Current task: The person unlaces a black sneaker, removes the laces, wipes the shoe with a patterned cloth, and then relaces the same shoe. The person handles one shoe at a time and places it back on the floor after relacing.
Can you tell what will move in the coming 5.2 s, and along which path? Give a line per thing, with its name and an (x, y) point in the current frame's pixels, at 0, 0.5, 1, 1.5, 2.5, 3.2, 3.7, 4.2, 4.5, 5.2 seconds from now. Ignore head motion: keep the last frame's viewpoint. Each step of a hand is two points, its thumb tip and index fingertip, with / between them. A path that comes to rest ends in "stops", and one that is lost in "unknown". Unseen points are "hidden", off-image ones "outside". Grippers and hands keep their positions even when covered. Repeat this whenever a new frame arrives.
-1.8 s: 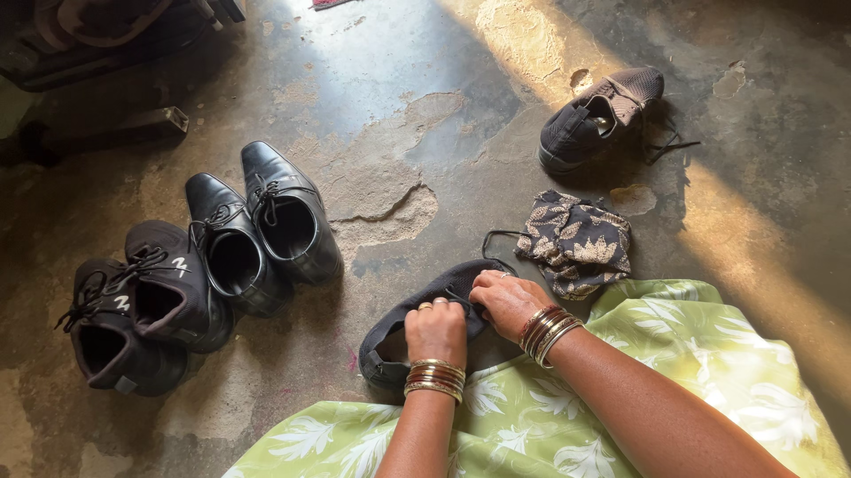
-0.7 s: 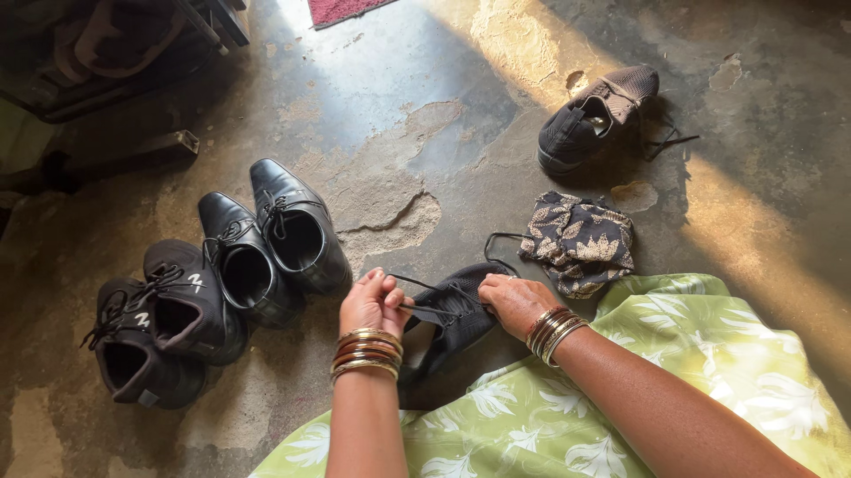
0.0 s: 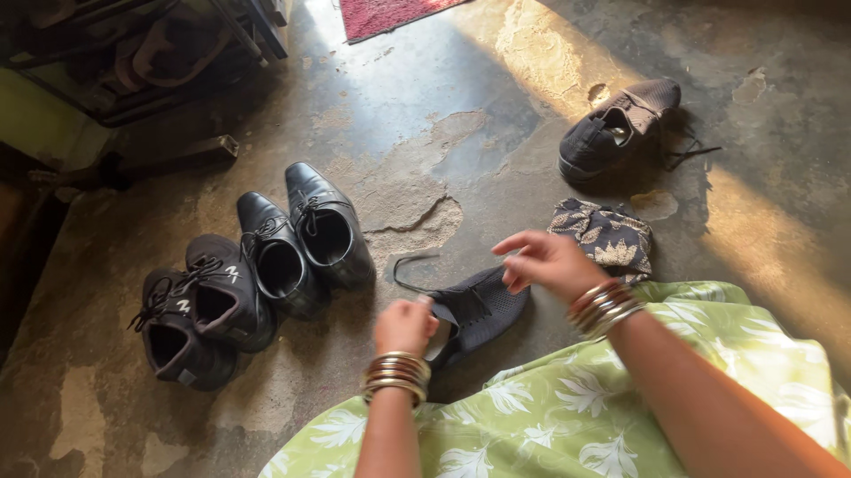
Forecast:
black knit sneaker: (465, 319) (461, 321) (458, 322) (462, 323) (456, 327) (454, 329) (455, 303) (423, 333) (440, 357) (462, 360)
black shoelace: (449, 292) (452, 291) (464, 291) (504, 272) (471, 298) (460, 296) (456, 298) (444, 310) (468, 362) (491, 339)
left hand: (427, 292)/(423, 309) (468, 322)/(438, 320) (466, 324)/(460, 322) (462, 322)/(458, 322) (442, 305)/(444, 302) (449, 310)/(436, 310) (432, 307)/(414, 305) (384, 343)/(382, 320) (394, 375)/(381, 330) (463, 342)/(459, 322)
right hand: (510, 262)/(498, 253) (550, 232)/(540, 225) (503, 252)/(492, 244) (632, 167)/(610, 169) (504, 273)/(501, 273) (484, 294)/(486, 292) (492, 311)/(492, 301) (523, 311)/(524, 298) (569, 326)/(582, 312) (510, 333)/(519, 318)

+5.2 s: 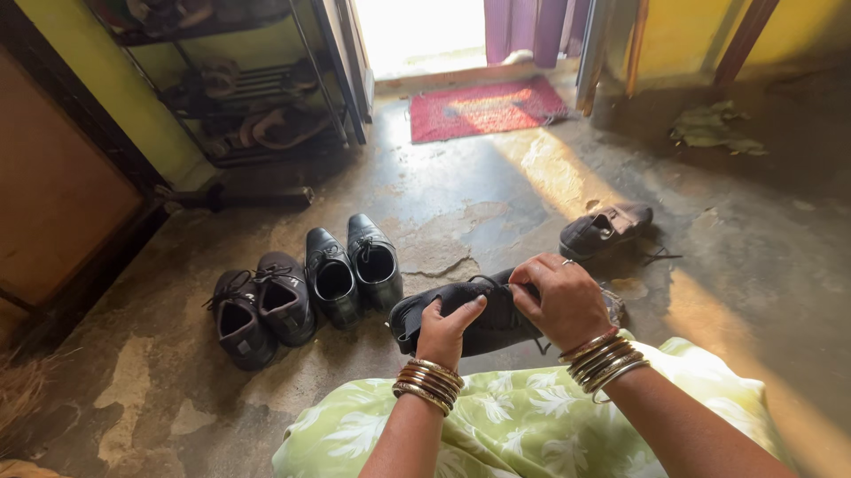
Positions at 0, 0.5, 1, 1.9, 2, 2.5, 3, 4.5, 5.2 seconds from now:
black knit sneaker: (476, 316) (473, 308) (461, 305) (458, 314) (457, 313) (453, 327) (463, 323) (467, 319) (461, 335)
black shoelace: (500, 292) (490, 288) (482, 288) (487, 303) (487, 303) (487, 311) (489, 308) (484, 290) (476, 306)
left hand: (480, 299)/(478, 294) (470, 292)/(467, 291) (468, 294)/(464, 293) (473, 296)/(474, 300) (475, 296)/(475, 301) (476, 311)/(470, 327) (467, 309)/(467, 312) (460, 313)/(464, 311) (472, 340)/(438, 333)
right hand: (512, 289)/(519, 281) (502, 278)/(504, 278) (493, 282)/(497, 281) (493, 300)/(491, 303) (495, 301)/(492, 303) (492, 307)/(489, 309) (499, 299)/(501, 298) (523, 270)/(515, 260) (496, 325)/(493, 320)

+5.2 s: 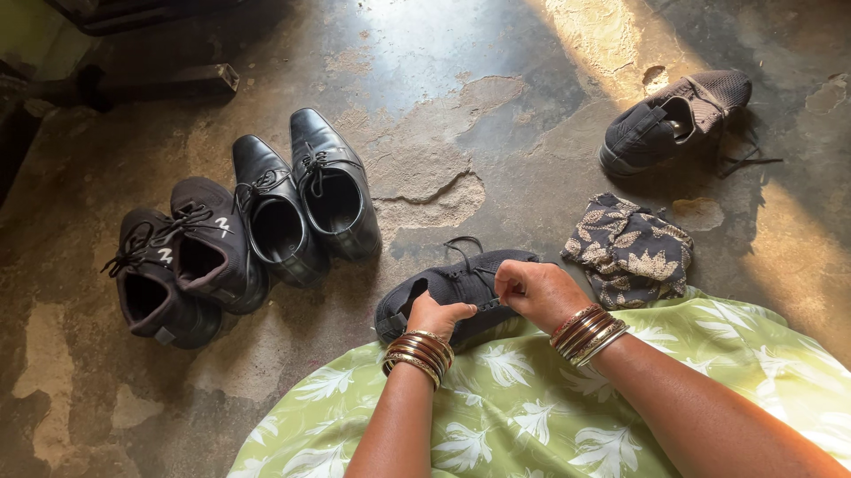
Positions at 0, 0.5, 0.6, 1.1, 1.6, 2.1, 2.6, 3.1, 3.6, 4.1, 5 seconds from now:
black knit sneaker: (459, 296) (460, 296) (460, 297) (457, 299) (463, 280) (458, 270) (464, 270) (436, 277) (448, 287) (461, 305) (459, 298)
black shoelace: (477, 272) (473, 271) (474, 270) (478, 274) (472, 268) (467, 257) (468, 257) (524, 239) (515, 271) (481, 291) (474, 282)
left hand: (474, 308)/(430, 291) (474, 308)/(436, 292) (474, 309)/(447, 295) (476, 315)/(466, 293) (479, 300)/(473, 277) (467, 285)/(466, 270) (453, 277)/(451, 277) (427, 280)/(418, 290) (446, 289)/(434, 284) (463, 295)/(447, 299) (460, 296)/(447, 287)
right hand: (505, 298)/(502, 291) (501, 298)/(497, 293) (498, 302)/(496, 293) (490, 301)/(503, 294) (495, 284)/(502, 279) (486, 293)/(484, 273) (484, 277)/(492, 269) (678, 162)/(689, 168) (687, 158)/(702, 157) (495, 285)/(496, 281) (489, 315)/(513, 302)

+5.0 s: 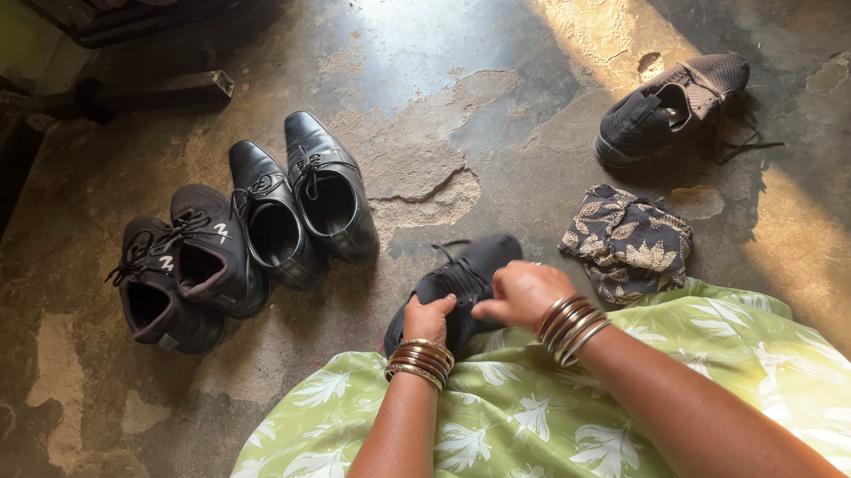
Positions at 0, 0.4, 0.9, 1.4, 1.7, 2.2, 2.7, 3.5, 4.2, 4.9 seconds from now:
black knit sneaker: (453, 296) (444, 281) (453, 289) (465, 315) (466, 316) (469, 316) (478, 312) (461, 310) stops
black shoelace: (465, 280) (451, 273) (465, 270) (480, 283) (481, 284) (486, 285) (496, 287) (476, 288) (472, 289) (474, 282)
left hand: (453, 294)/(441, 286) (437, 288)/(429, 275) (449, 290)/(443, 285) (467, 291)/(470, 290) (468, 293)/(468, 288) (471, 295)/(471, 291) (473, 295)/(472, 293) (486, 316)/(454, 301) (488, 314)/(450, 307) (477, 313)/(455, 298)
right hand: (481, 312)/(506, 299) (473, 331)/(483, 327) (505, 283)/(483, 273) (498, 270)/(490, 265) (494, 274)/(491, 268) (504, 259)/(500, 255) (523, 212)/(507, 225) (487, 283)/(482, 280) (481, 289)/(477, 294) (492, 299)/(487, 293)

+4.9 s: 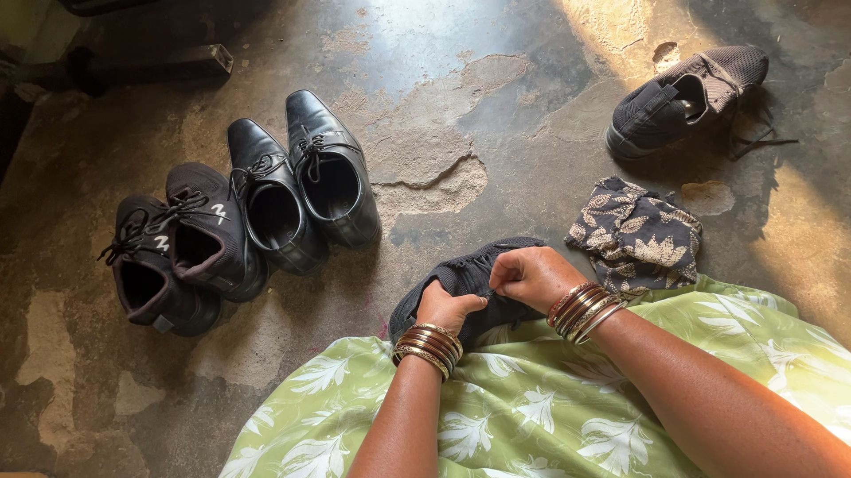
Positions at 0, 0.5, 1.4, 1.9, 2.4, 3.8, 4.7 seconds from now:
black knit sneaker: (464, 293) (463, 293) (463, 281) (469, 284) (466, 287) (473, 284) (482, 301)
black shoelace: (481, 271) (484, 277) (474, 261) (494, 267) (485, 269) (503, 282) (509, 288)
left hand: (483, 302)/(461, 287) (486, 305)/(455, 284) (480, 293)/(466, 275) (474, 292)/(448, 288) (474, 282)/(457, 286) (462, 266)/(444, 287) (484, 287)/(463, 281)
right hand: (499, 289)/(494, 282) (498, 296)/(500, 287) (493, 292)/(489, 279) (610, 176)/(609, 176) (491, 314)/(506, 298) (519, 217)/(509, 229) (506, 261)/(505, 255)

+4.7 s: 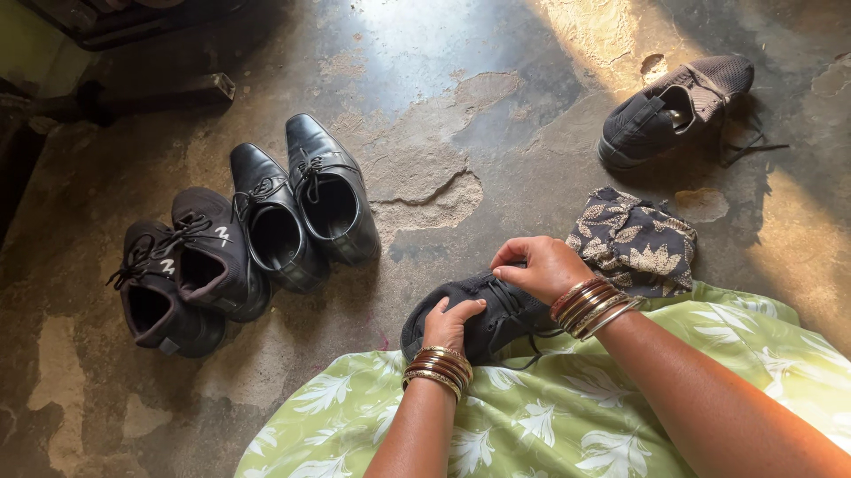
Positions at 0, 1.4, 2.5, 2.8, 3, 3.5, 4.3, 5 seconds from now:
black knit sneaker: (479, 313) (474, 319) (478, 325) (471, 308) (467, 305) (473, 296) (438, 282) (460, 294)
black shoelace: (504, 300) (505, 316) (509, 326) (508, 312) (504, 307) (503, 320) (455, 267) (478, 285)
left hand: (480, 300)/(460, 293) (481, 296)/(480, 295) (486, 301)/(467, 301) (483, 286)/(466, 289) (481, 280)/(475, 288) (479, 286)/(463, 299) (425, 268)/(425, 266) (436, 266)/(444, 264)
right hand: (499, 273)/(499, 267) (494, 283)/(497, 272) (503, 291)/(506, 286) (500, 280)/(499, 274) (495, 269)/(492, 264) (483, 279)/(477, 273) (611, 180)/(605, 187) (495, 265)/(511, 259)

